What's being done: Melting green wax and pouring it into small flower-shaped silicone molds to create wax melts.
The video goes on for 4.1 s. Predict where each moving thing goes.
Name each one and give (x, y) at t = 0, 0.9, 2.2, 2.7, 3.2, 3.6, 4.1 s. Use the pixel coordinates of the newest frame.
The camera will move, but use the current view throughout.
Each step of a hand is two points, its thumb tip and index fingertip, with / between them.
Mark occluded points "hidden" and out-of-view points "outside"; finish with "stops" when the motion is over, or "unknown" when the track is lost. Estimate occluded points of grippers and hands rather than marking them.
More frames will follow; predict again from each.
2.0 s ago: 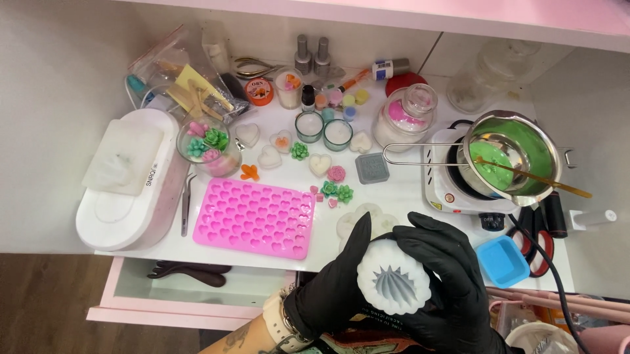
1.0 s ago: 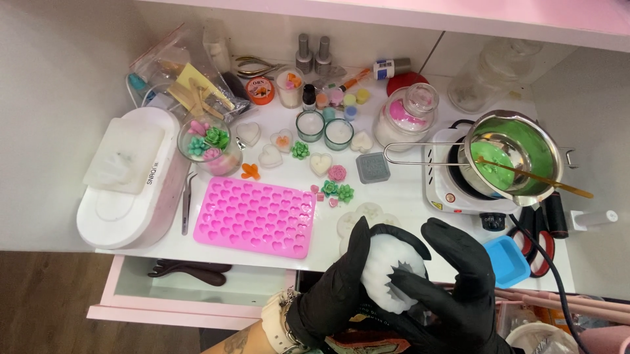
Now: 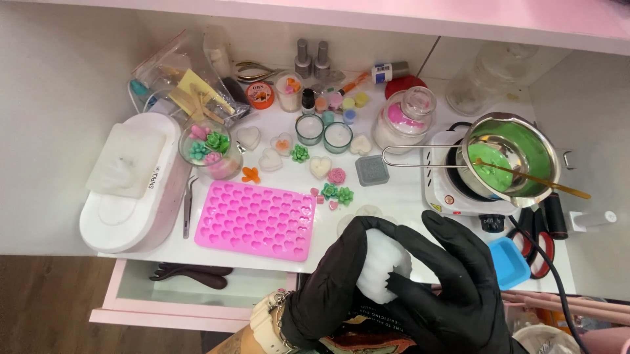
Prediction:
white round ribbed silicone mold: (383, 265) (373, 268) (405, 259) (422, 270) (440, 250) (427, 237) (424, 237)
left hand: (398, 290)/(396, 278) (381, 278)/(373, 274) (383, 224)/(425, 222) (382, 244)/(412, 244) (286, 232)/(316, 210) (271, 234)/(282, 196) (264, 218)/(291, 200)
right hand: (391, 288)/(394, 269) (373, 286)/(383, 241) (440, 268)/(430, 239) (415, 297)/(446, 244) (430, 266)/(463, 231) (414, 254)/(445, 225) (416, 262)/(430, 237)

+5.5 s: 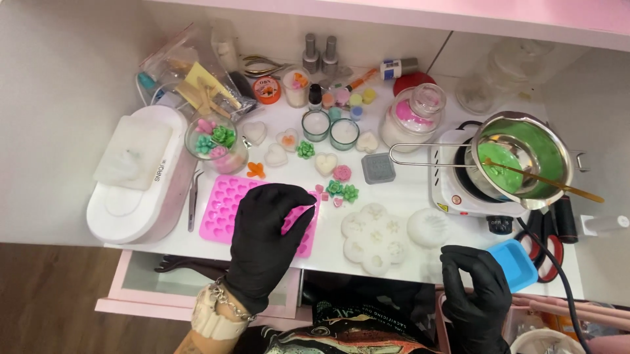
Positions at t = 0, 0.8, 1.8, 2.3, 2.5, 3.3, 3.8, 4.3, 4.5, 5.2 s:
small green wax succulent: (335, 188) hidden (347, 187) (346, 187) (344, 187) (342, 189) (342, 190) (344, 189) (343, 190) (349, 185)
left hand: (308, 215)/(307, 201) (338, 199)/(332, 179) (344, 198)/(336, 189) (343, 199)/(335, 183) (339, 201)/(331, 186) (337, 201)/(330, 186) (339, 201)/(330, 190) (339, 202)/(333, 189) (338, 201)/(330, 189) (345, 197)/(336, 188)
right hand: (447, 265)/(448, 256) (466, 275)/(459, 259) (469, 275)/(461, 259) (466, 275)/(459, 258) (465, 273)/(459, 258) (459, 270)/(450, 255) stops

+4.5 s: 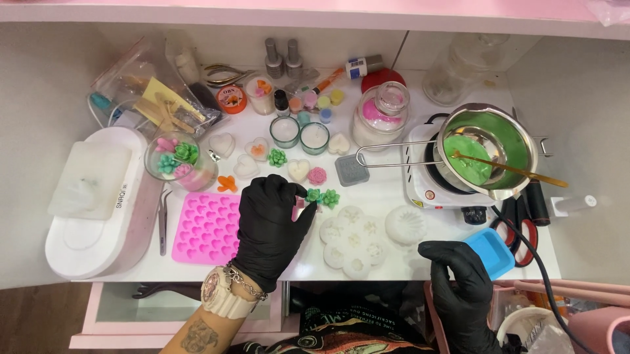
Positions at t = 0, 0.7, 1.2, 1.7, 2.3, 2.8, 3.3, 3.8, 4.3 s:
long gold stirring spoon: (510, 169) (510, 169) (505, 166) (516, 165) (532, 167) (526, 188) (517, 168) (511, 168) (512, 179)
left hand: (311, 208)/(301, 196) (318, 202)/(308, 194) (301, 207)/(301, 190) (279, 216)/(280, 195) (276, 218)/(278, 196) (275, 219)/(276, 194) (279, 221)/(280, 197) (279, 221)/(282, 198) (284, 224)/(283, 198)
right hand: (437, 265)/(428, 249) (437, 266)/(429, 254) (553, 185)/(562, 175) (560, 170)/(563, 167) (570, 176)/(567, 159) (549, 205)/(549, 184) (533, 194)/(532, 167) (531, 186)/(532, 163) (540, 196)/(541, 168)

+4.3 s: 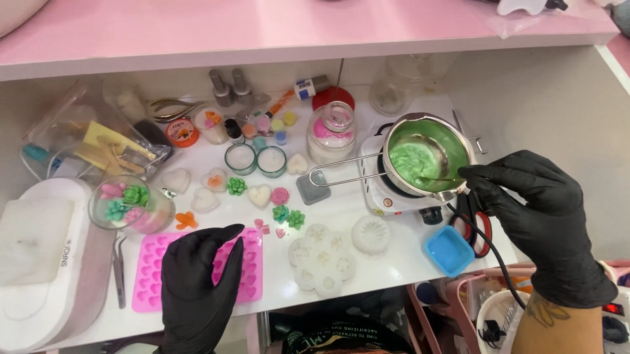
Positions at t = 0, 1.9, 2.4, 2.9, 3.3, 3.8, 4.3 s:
long gold stirring spoon: (451, 180) hidden hidden (454, 156) (442, 159) (455, 170) (453, 167)
left hand: (241, 254)/(237, 228) (233, 262)/(226, 241) (235, 265)/(228, 246) (233, 263)/(226, 242) (232, 267)/(225, 246) stops

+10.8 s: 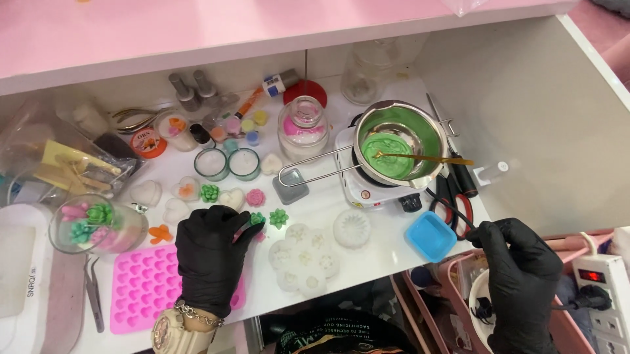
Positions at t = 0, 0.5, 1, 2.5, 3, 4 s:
black power cord: (482, 238) (491, 263) stops
left hand: (257, 226)/(244, 217) (228, 246)/(225, 224) (238, 242)/(235, 218) (287, 213)/(272, 164) (340, 204)/(327, 143) (361, 184)/(352, 204)
right hand: (488, 231)/(483, 228) (403, 209)/(417, 205) (405, 205)/(420, 200) (403, 208)/(439, 177) (404, 211)/(443, 181) (501, 195)/(507, 181)

